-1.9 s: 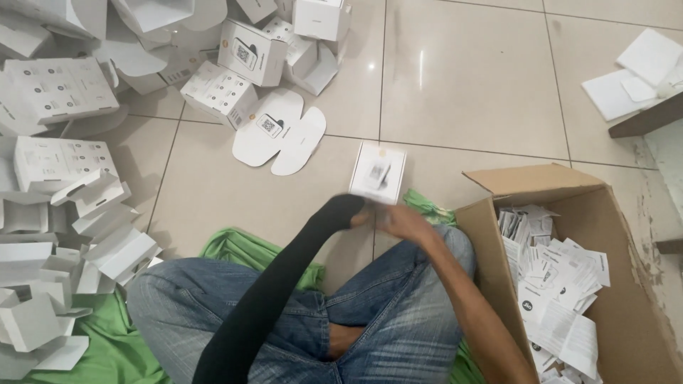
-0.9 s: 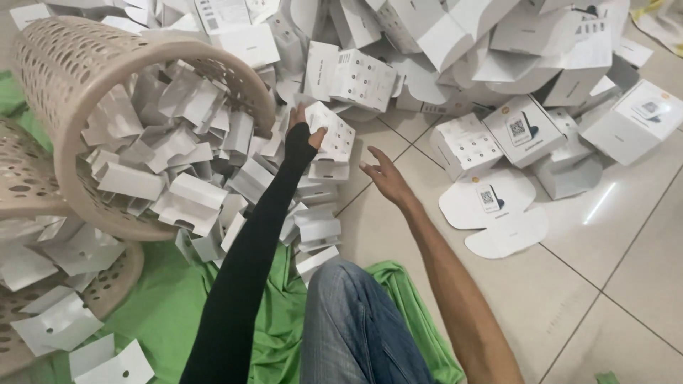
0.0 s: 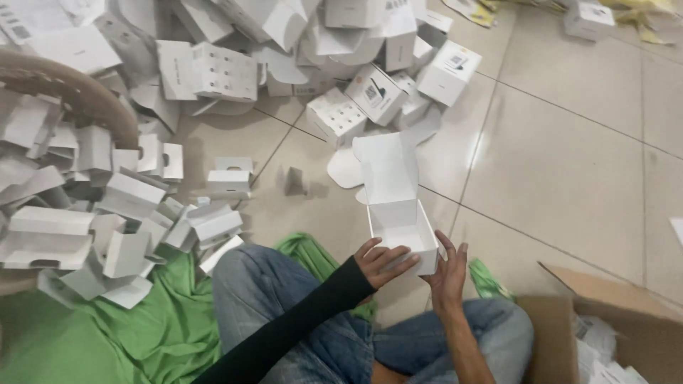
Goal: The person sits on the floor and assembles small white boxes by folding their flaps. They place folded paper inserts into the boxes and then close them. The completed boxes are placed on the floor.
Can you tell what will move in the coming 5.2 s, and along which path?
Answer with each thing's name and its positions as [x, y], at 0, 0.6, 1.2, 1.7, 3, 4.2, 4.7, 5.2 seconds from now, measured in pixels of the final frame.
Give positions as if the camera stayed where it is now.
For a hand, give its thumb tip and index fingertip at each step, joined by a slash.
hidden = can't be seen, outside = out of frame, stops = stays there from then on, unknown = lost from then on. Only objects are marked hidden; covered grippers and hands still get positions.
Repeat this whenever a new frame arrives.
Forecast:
white product box with lid: [399, 219] [436, 265] [487, 301] stops
left hand: [378, 270]/[413, 253] [412, 317]/[434, 300] outside [629, 383]/outside outside outside outside outside
right hand: [460, 242]/[437, 230] [495, 347]/[494, 325] outside outside outside outside outside outside

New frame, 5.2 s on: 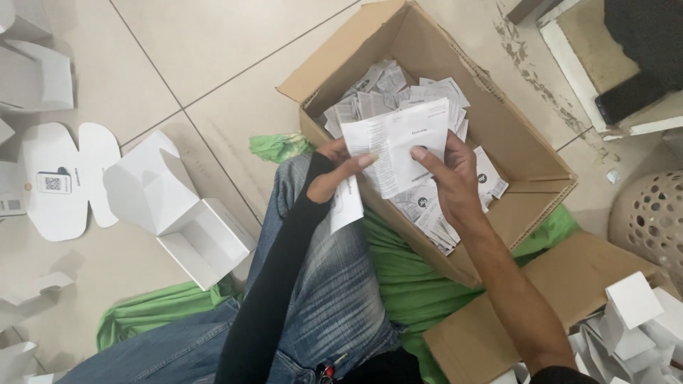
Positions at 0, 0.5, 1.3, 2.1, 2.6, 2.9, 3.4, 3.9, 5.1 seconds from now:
white QR code leaflets: [346, 205] [333, 207] [361, 209] [349, 220] [329, 201] [359, 182] [335, 192] [231, 226] hidden
folded Jio instruction leaflet: [398, 145] [403, 140] [391, 146] [383, 156] [333, 204] [359, 175] [327, 166] [223, 207] hidden
small folded white cardboard insert: [38, 288] [38, 288] [38, 288] [38, 288] [38, 288] [38, 288] [38, 288] [38, 288] [20, 331]
left hand: [364, 162]/[377, 138] [330, 140]/[342, 133] [360, 151]/[360, 149] [333, 150]/[356, 148] [284, 141]/[299, 148] [360, 186]/[359, 158] [321, 194]/[327, 184] [225, 224]/[220, 212] [68, 326]/outside
right hand: [417, 155]/[416, 131] [443, 142]/[450, 126] [397, 162]/[398, 147] [390, 149]/[392, 128] [327, 239]/[330, 188] [372, 189]/[369, 169] [396, 156]/[400, 147] [258, 212]/[238, 190] [33, 301]/[19, 300]

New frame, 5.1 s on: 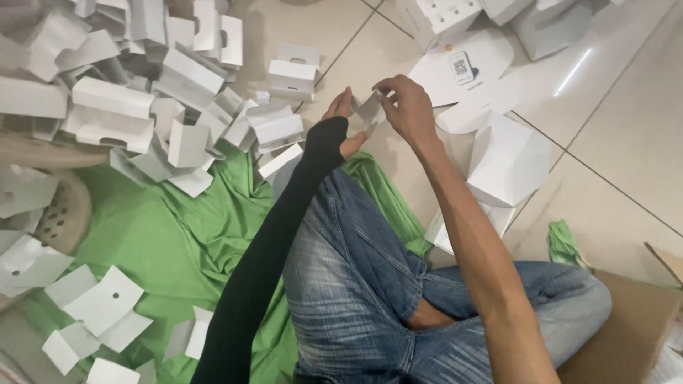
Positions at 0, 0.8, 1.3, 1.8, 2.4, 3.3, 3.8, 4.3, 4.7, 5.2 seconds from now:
small folded white cardboard insert: [366, 109] [494, 201] [486, 196] [437, 231] [437, 231] hidden hidden hidden hidden hidden
white cardboard insert with holes: [105, 302] [105, 302] [105, 302] [105, 302] [160, 296] [461, 265] [529, 239] [512, 210] [509, 214] [504, 215]
left hand: [363, 135]/[343, 85] [473, 197]/[479, 184] [466, 199]/[474, 185] [105, 282]/[83, 269] [174, 312]/[124, 291] [440, 243]/[443, 252] [497, 240]/[513, 186] [497, 213]/[514, 166] [480, 222]/[502, 178] [478, 225]/[499, 185]
right hand: [379, 99]/[377, 87] [501, 214]/[507, 197] [500, 196]/[499, 193] [199, 224]/[189, 215] [209, 327]/[180, 308] [474, 279]/[482, 260] [569, 267]/[640, 237] [527, 255]/[550, 207] [525, 248]/[547, 205] [517, 246]/[538, 207]

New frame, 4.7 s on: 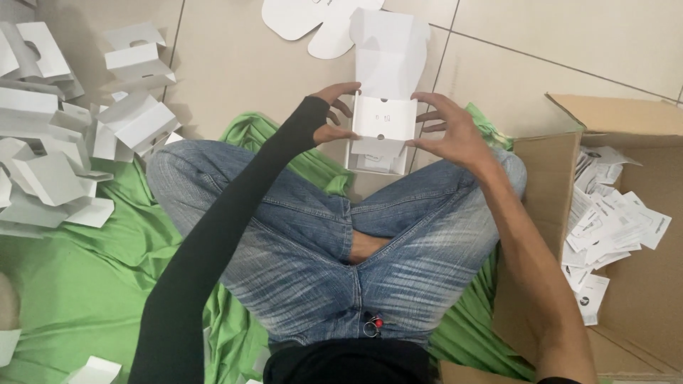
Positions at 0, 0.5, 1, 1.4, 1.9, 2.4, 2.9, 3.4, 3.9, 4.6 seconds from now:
white product box with lid: [381, 123] [381, 123] [381, 123] [381, 123] [382, 118] [393, 102] [393, 116] [374, 135] stops
left hand: [356, 140]/[359, 86] [359, 144]/[359, 95] [365, 139]/[359, 95] [361, 138]/[357, 96] [361, 127]/[338, 81] [362, 101]/[364, 58] [366, 120]/[346, 68] [362, 103]/[356, 82] [349, 157]/[334, 127] [350, 156]/[334, 131]
right hand: [408, 148]/[413, 97] [404, 149]/[408, 103] [405, 145]/[409, 98] [410, 147]/[415, 98] [403, 125]/[429, 84] [408, 104]/[425, 67] [401, 125]/[411, 85] [398, 109]/[416, 73] [387, 154]/[397, 127] [390, 151]/[406, 121]

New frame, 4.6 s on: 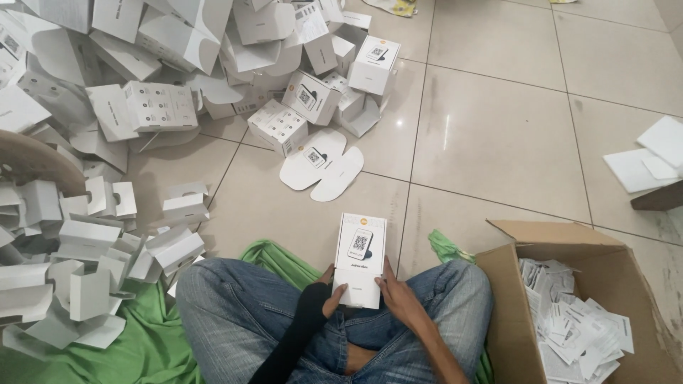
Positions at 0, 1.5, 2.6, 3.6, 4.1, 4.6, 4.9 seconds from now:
white product box with lid: [360, 259] [368, 235] [430, 187] hidden hidden hidden hidden
white product box with open flaps: hidden hidden hidden [284, 27] [292, 31] [295, 81] [294, 104]
open white product box: hidden hidden hidden hidden [203, 39] [209, 54] [230, 44]
left hand: [345, 284]/[331, 264] [349, 239]/[340, 240] [409, 231]/[402, 227] [191, 155]/[169, 121] unknown
right hand: [378, 279]/[388, 254] [385, 244]/[392, 249] [422, 241]/[426, 214] [303, 179]/[298, 160] [298, 41]/[314, 19] [299, 94]/[316, 70] [300, 134]/[318, 91]

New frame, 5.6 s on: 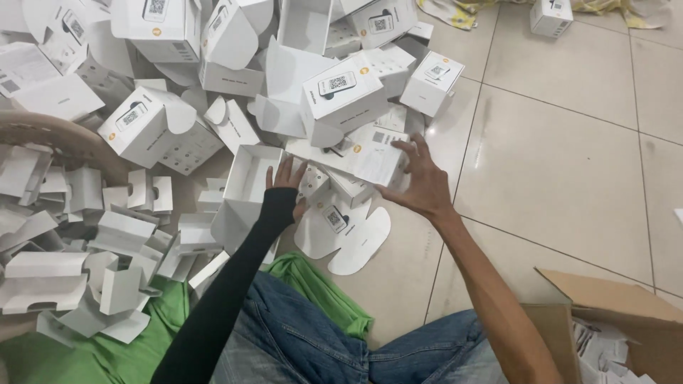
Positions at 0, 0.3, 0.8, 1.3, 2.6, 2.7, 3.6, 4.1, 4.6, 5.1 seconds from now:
white product box with open flaps: [368, 155] [418, 259] [426, 294] [389, 291] stops
white QR code leaflets: hidden hidden hidden hidden outside outside [647, 364] [483, 343] [383, 306] hidden
left hand: [308, 204]/[306, 161] [355, 257]/[341, 209] [397, 234]/[388, 215] [542, 327]/[571, 298] [660, 377]/[644, 367] [659, 373]/[644, 366] [642, 366]/[643, 346] [469, 333]/[476, 318] [387, 308]/[388, 301] [290, 278]/[281, 242]
right hand: [381, 187]/[399, 141] [482, 235]/[456, 221] [453, 306]/[451, 288] outside/[631, 383] outside outside outside [550, 382]/[558, 374] [406, 327]/[410, 301] [305, 272]/[301, 252]

